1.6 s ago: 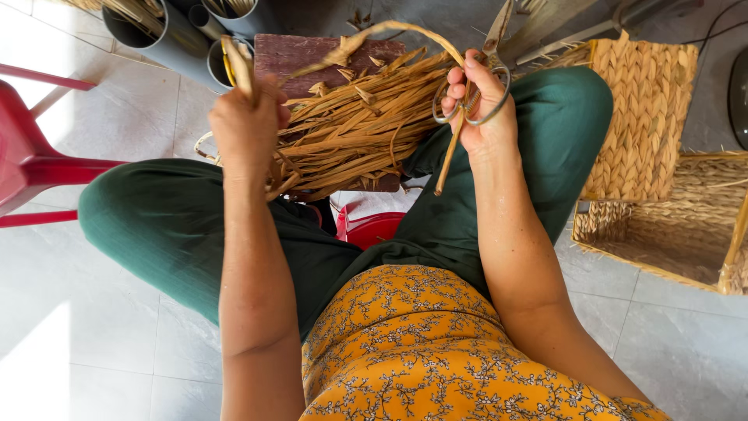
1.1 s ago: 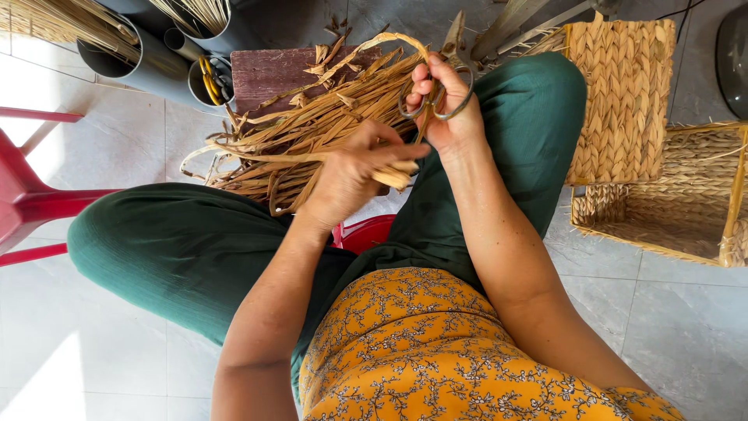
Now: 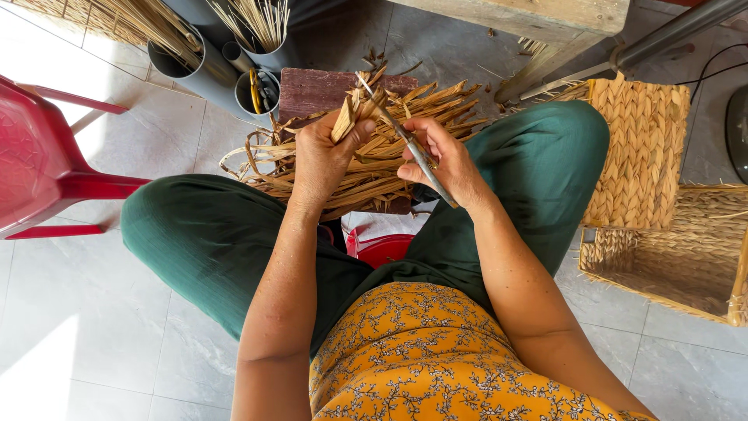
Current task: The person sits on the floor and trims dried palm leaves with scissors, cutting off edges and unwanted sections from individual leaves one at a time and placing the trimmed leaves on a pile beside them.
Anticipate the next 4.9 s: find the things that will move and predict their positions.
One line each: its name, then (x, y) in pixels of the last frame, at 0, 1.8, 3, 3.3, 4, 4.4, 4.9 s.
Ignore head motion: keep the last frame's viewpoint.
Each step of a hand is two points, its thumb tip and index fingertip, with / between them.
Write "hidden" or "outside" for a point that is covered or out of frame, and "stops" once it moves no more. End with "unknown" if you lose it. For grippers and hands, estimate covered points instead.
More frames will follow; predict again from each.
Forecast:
metal scissors: (404, 134) (529, 96) (527, 93) (514, 93) (427, 112) (409, 118) (414, 120)
bunch of long dried leaves: (337, 131) (83, 100) (332, 138) (339, 122) (361, 110) (358, 110) (365, 111)
left hand: (373, 123)/(365, 112) (90, 97)/(59, 86) (354, 154)/(342, 137) (363, 127)/(354, 114) (387, 103)/(386, 95) (386, 102)/(383, 100) (396, 108)/(390, 105)
right hand: (398, 174)/(405, 128) (527, 99)/(519, 86) (489, 102)/(514, 80) (470, 105)/(497, 81) (399, 145)/(432, 104) (385, 154)/(416, 114) (388, 151)/(413, 117)

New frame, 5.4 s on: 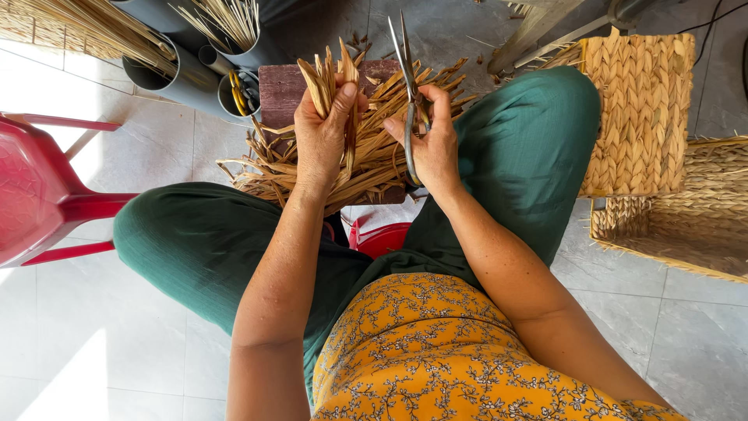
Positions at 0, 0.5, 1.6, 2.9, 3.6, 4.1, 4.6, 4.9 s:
metal scissors: (411, 96) (408, 103) (402, 116) (486, 74) (426, 88) (404, 105) (397, 111) (394, 112)
bunch of long dried leaves: (328, 103) (321, 102) (330, 105) (348, 132) (349, 109) (350, 110) (345, 112) (344, 109)
left hand: (350, 87)/(350, 80) (350, 94)/(347, 87) (359, 102)/(355, 95) (376, 148)/(368, 127) (378, 110)/(376, 107) (375, 107)/(375, 108) (372, 107)/(373, 107) (359, 107)/(372, 112)
right hand: (386, 123)/(416, 93) (390, 127)/(408, 99) (386, 143)/(398, 111) (448, 94)/(471, 69) (401, 121)/(428, 81) (382, 134)/(409, 95) (378, 144)/(401, 100) (375, 146)/(396, 101)

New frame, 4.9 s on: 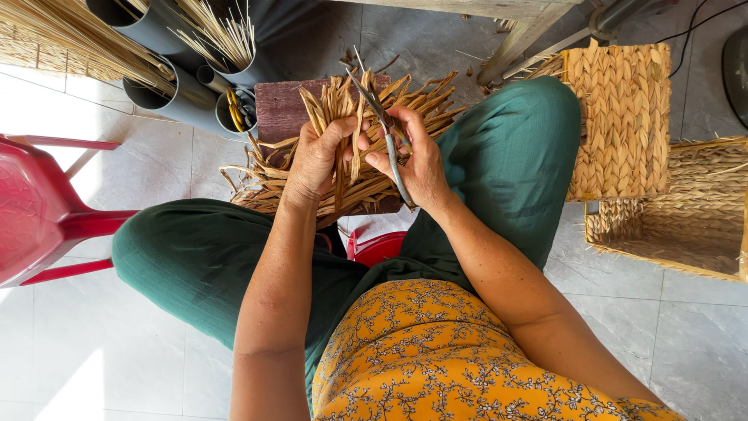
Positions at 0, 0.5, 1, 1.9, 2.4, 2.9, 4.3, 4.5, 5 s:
metal scissors: (385, 124) (389, 123) (388, 122) (441, 103) (472, 96) (461, 92) (384, 121) (382, 124) (394, 122)
bunch of long dried leaves: (337, 122) (337, 122) (335, 122) (314, 108) (356, 124) (328, 114) (329, 116) (330, 117) (341, 120)
left hand: (351, 119)/(364, 124) (358, 117)/(364, 117) (364, 118)/(359, 116) (339, 98)/(340, 90) (367, 129)/(353, 126) (345, 125)/(340, 106) (351, 109)/(355, 107) (354, 110)/(356, 108) (369, 123)/(371, 118)
right hand: (367, 157)/(387, 113) (368, 154)/(390, 114) (368, 153)/(392, 111) (416, 117)/(432, 94) (452, 100)/(460, 84) (434, 103)/(449, 85) (366, 152)/(392, 116) (364, 155)/(389, 119) (371, 146)/(394, 115)

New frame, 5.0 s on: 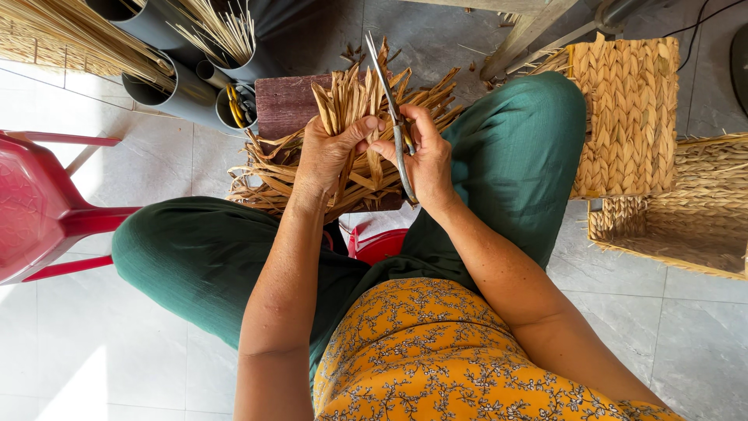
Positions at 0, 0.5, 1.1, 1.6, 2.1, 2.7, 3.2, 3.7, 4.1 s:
metal scissors: (396, 119) (490, 90) (485, 89) (472, 85) (383, 129) (396, 119) (392, 120) (387, 122) (387, 124)
bunch of long dried leaves: (342, 117) (242, 98) (373, 136) (341, 148) (341, 118) stops
left hand: (371, 120)/(373, 115) (279, 84)/(260, 82) (382, 144)/(372, 128) (367, 163)/(359, 155) (371, 120)/(369, 109) (361, 119)/(368, 112) (360, 121)/(367, 117) (358, 113)/(364, 115) (363, 116)/(372, 113)
right hand: (372, 143)/(396, 112) (474, 91)/(477, 76) (468, 93)/(470, 80) (430, 104)/(451, 87) (364, 161)/(383, 123) (373, 150)/(398, 107) (371, 150)/(394, 112) (370, 155)/(388, 114) (366, 157)/(381, 119)

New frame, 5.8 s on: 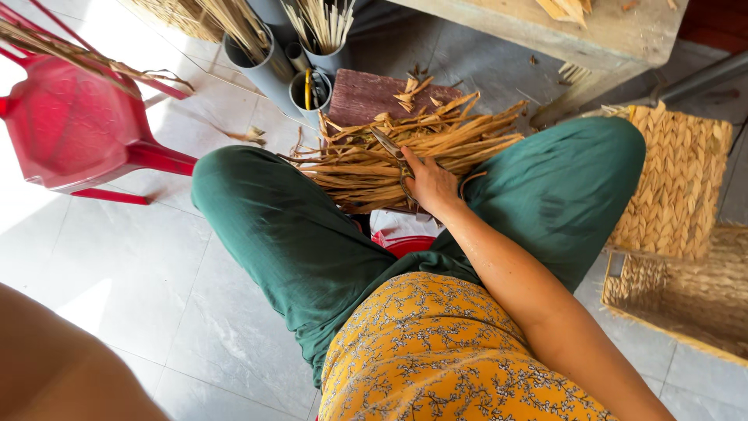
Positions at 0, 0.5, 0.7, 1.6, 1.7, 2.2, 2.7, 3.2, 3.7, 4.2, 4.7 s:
metal scissors: (400, 159) (409, 148) (411, 149) hidden hidden hidden (395, 150) (399, 152) (402, 148) (357, 163) (366, 163)
bunch of long dried leaves: hidden hidden hidden (197, 190) (199, 201) (285, 201) (279, 177) (275, 181) (275, 183) (278, 179) (282, 181)
right hand: (403, 180)/(401, 140) (406, 185)/(408, 137) (407, 190)/(414, 143) (350, 162)/(362, 148) (351, 170)/(365, 155) (329, 179)/(337, 171) (437, 93)/(447, 70) (405, 170)/(413, 136) (418, 171)/(411, 142) (373, 197)/(372, 152) (374, 192)/(374, 147)

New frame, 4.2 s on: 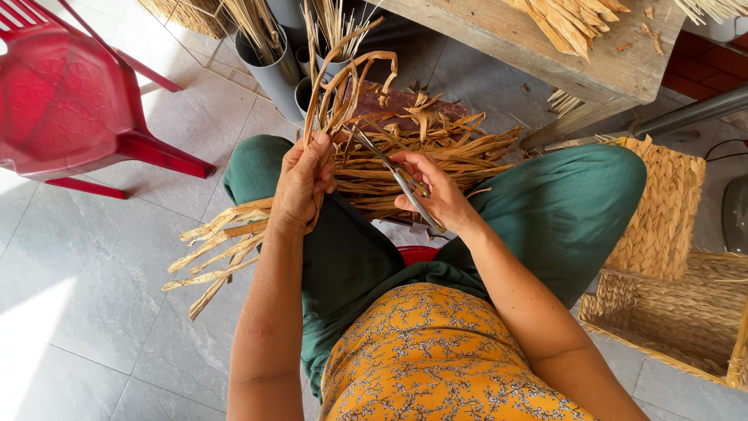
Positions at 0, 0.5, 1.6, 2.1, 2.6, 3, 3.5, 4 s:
metal scissors: (394, 171) (400, 171) (409, 154) (385, 125) (394, 182) (424, 135) (484, 129) (443, 143)
bunch of long dried leaves: (302, 181) (304, 183) (301, 181) (300, 185) (302, 179) (301, 185) (310, 186) (316, 189)
left hand: (321, 134)/(343, 139) (331, 137)/(341, 155) (310, 131)/(317, 153) (316, 138)/(323, 162) (309, 134)/(317, 157) (317, 135)/(323, 157) (341, 139)/(350, 154) (364, 154)/(370, 156)
right hand: (394, 206)/(394, 161) (393, 200)/(396, 156) (428, 174)/(403, 156) (408, 128)/(376, 131) (416, 183)/(388, 178) (451, 138)/(408, 136) (484, 155)/(468, 128) (441, 162)/(438, 134)

